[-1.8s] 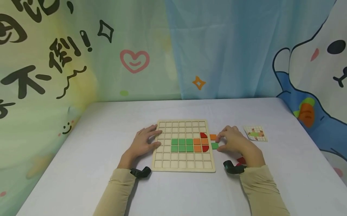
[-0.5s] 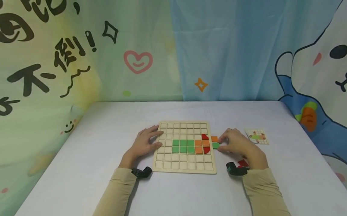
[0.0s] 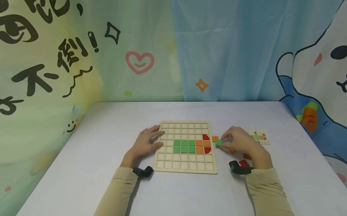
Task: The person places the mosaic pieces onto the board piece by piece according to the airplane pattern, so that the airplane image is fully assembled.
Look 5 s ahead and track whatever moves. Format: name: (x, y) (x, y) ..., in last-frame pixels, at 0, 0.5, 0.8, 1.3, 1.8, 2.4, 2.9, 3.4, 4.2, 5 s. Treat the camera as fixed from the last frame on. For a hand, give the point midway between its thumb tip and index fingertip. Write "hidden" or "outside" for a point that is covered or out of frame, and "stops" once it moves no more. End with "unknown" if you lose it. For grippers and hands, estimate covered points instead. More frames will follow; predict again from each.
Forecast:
green square tile: (219, 143) (205, 136) (189, 140) (173, 145) (169, 149) stops
right hand: (223, 143) (211, 137) (195, 141) (179, 146) (176, 148) (176, 148) (176, 148) (177, 147) (220, 137) (238, 146)

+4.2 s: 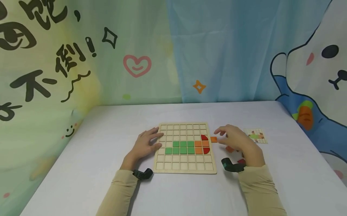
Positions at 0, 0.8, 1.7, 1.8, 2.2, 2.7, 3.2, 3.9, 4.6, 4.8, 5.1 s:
red quarter-circle tile: hidden (237, 144) (231, 137) (230, 137) (227, 136) (205, 131) (172, 136) (170, 143) stops
right hand: (219, 137) (236, 145) (230, 139) (229, 138) (228, 136) (209, 129) (177, 134) (173, 139) (172, 141) stops

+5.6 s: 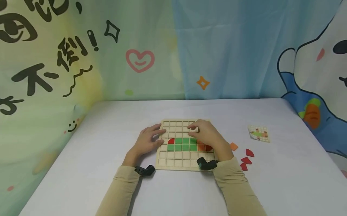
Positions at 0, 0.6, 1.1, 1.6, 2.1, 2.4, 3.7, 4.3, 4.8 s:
red quarter-circle tile: (249, 153) (249, 153) (243, 144) (239, 140) (233, 135) (229, 132) (165, 146) stops
right hand: (192, 130) (245, 141) (242, 139) (238, 139) (233, 136) (229, 132) (169, 141) (168, 143) (169, 146)

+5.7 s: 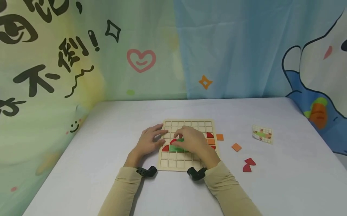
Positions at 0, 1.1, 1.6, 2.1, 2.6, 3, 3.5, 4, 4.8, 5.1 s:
orange square tile: (220, 137) (220, 137) (220, 136) (221, 134) (215, 125) (199, 126) (192, 131) (189, 135) stops
right hand: (178, 140) (222, 137) (223, 135) (224, 132) (218, 125) (203, 125) (195, 130) (192, 133) stops

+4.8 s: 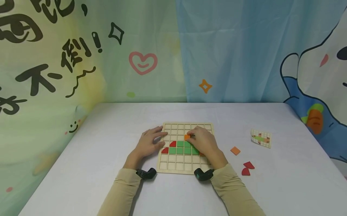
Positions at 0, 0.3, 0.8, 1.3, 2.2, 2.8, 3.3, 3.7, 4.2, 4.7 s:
red quarter-circle tile: (249, 165) (249, 165) (249, 165) (249, 165) (249, 165) (249, 165) (248, 162) (247, 160) (246, 158) (241, 142)
right hand: (190, 136) (190, 136) (190, 136) (190, 136) (191, 136) (197, 130) (228, 137) (237, 147) (248, 158) (244, 143)

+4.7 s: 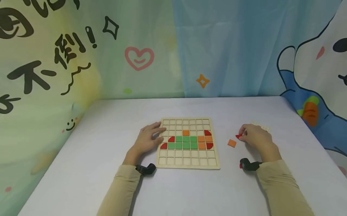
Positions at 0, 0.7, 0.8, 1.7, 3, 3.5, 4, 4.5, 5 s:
red quarter-circle tile: (239, 136) (224, 124) (224, 125) (196, 125) (186, 127) stops
right hand: (242, 137) (227, 125) (227, 125) (200, 123) (191, 124) (190, 126) (190, 126) (199, 119) (231, 138)

